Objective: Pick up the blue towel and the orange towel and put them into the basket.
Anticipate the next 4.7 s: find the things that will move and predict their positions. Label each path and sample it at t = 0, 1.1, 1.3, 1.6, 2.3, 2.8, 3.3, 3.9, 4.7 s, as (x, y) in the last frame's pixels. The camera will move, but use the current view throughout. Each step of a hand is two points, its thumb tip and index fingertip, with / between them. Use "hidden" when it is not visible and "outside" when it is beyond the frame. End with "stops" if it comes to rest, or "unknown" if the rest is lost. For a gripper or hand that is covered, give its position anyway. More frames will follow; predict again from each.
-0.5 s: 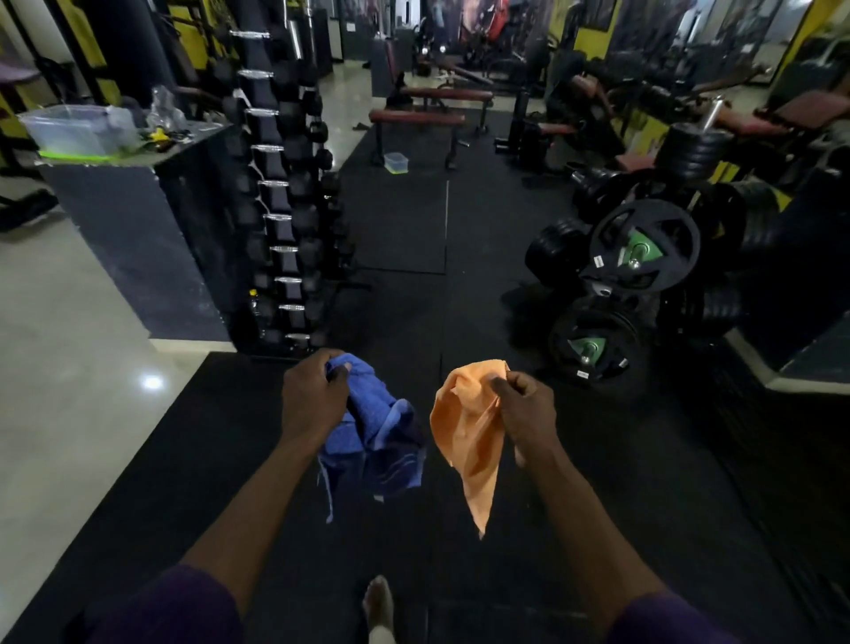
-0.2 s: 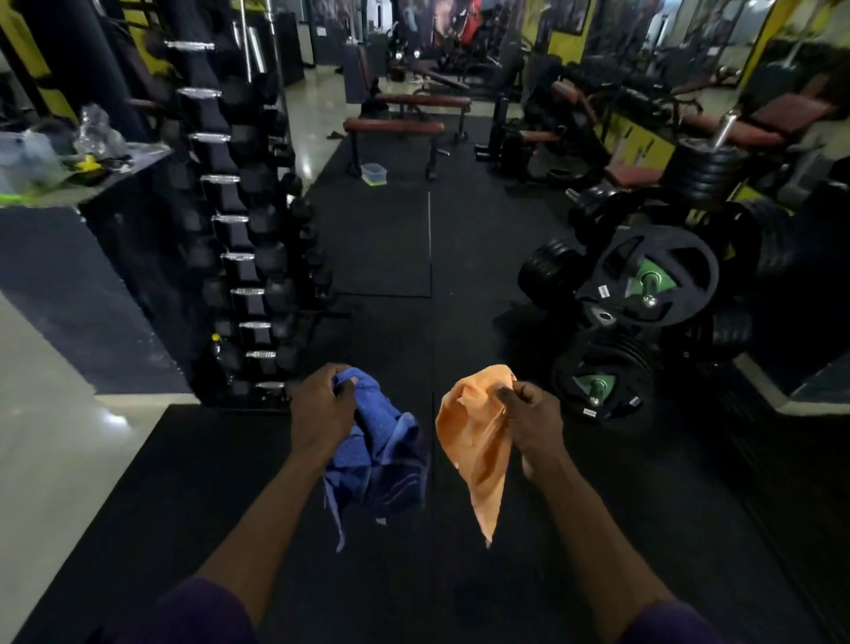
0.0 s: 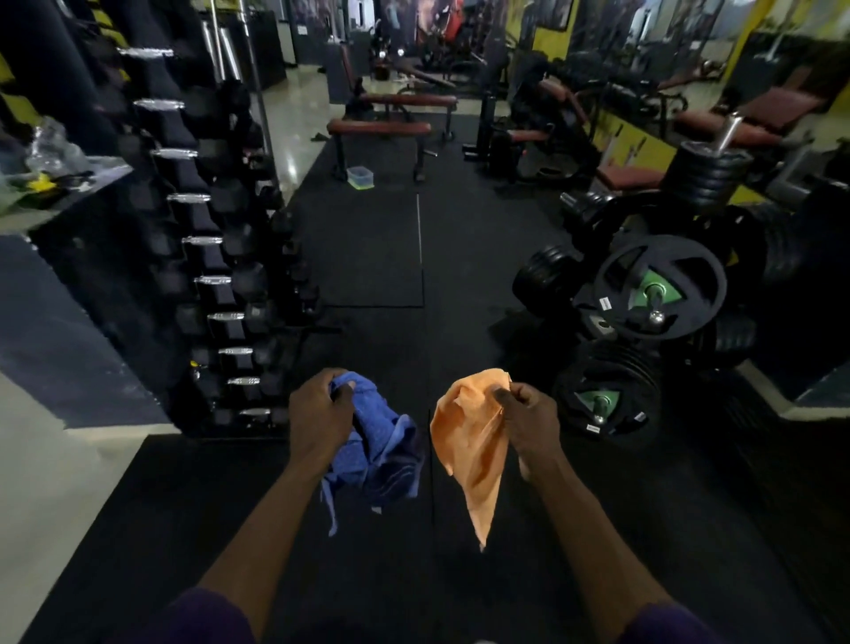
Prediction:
blue towel: (375, 445) (395, 201) (392, 181) (401, 159) (418, 130) (420, 112) (429, 97) (434, 86) (460, 78)
orange towel: (471, 438) (443, 217) (439, 202) (441, 178) (448, 143) (449, 128) (452, 111) (459, 105) (480, 94)
left hand: (347, 378)/(354, 374) (380, 181)/(383, 178) (380, 165)/(383, 162) (391, 142)/(394, 138) (409, 114)/(409, 113) (415, 96)/(416, 96) (422, 86)/(421, 87) (431, 77)/(431, 76) (457, 70)/(458, 69)
right hand: (495, 382)/(490, 385) (452, 182)/(449, 186) (448, 168)/(445, 170) (448, 146)/(446, 148) (453, 117)/(452, 118) (454, 102)/(453, 104) (457, 89)/(455, 91) (463, 86)/(461, 87) (482, 79)/(481, 80)

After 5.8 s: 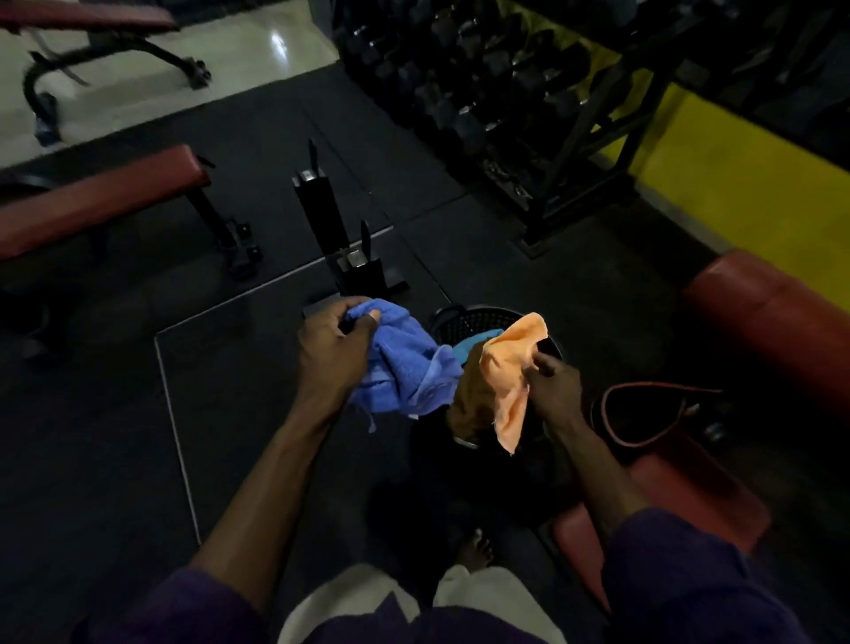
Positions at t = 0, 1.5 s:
blue towel: (402, 364) (476, 379)
orange towel: (510, 372) (489, 341)
left hand: (371, 309)/(375, 303) (457, 383)/(471, 358)
right hand: (525, 365)/(525, 361) (465, 398)/(483, 374)

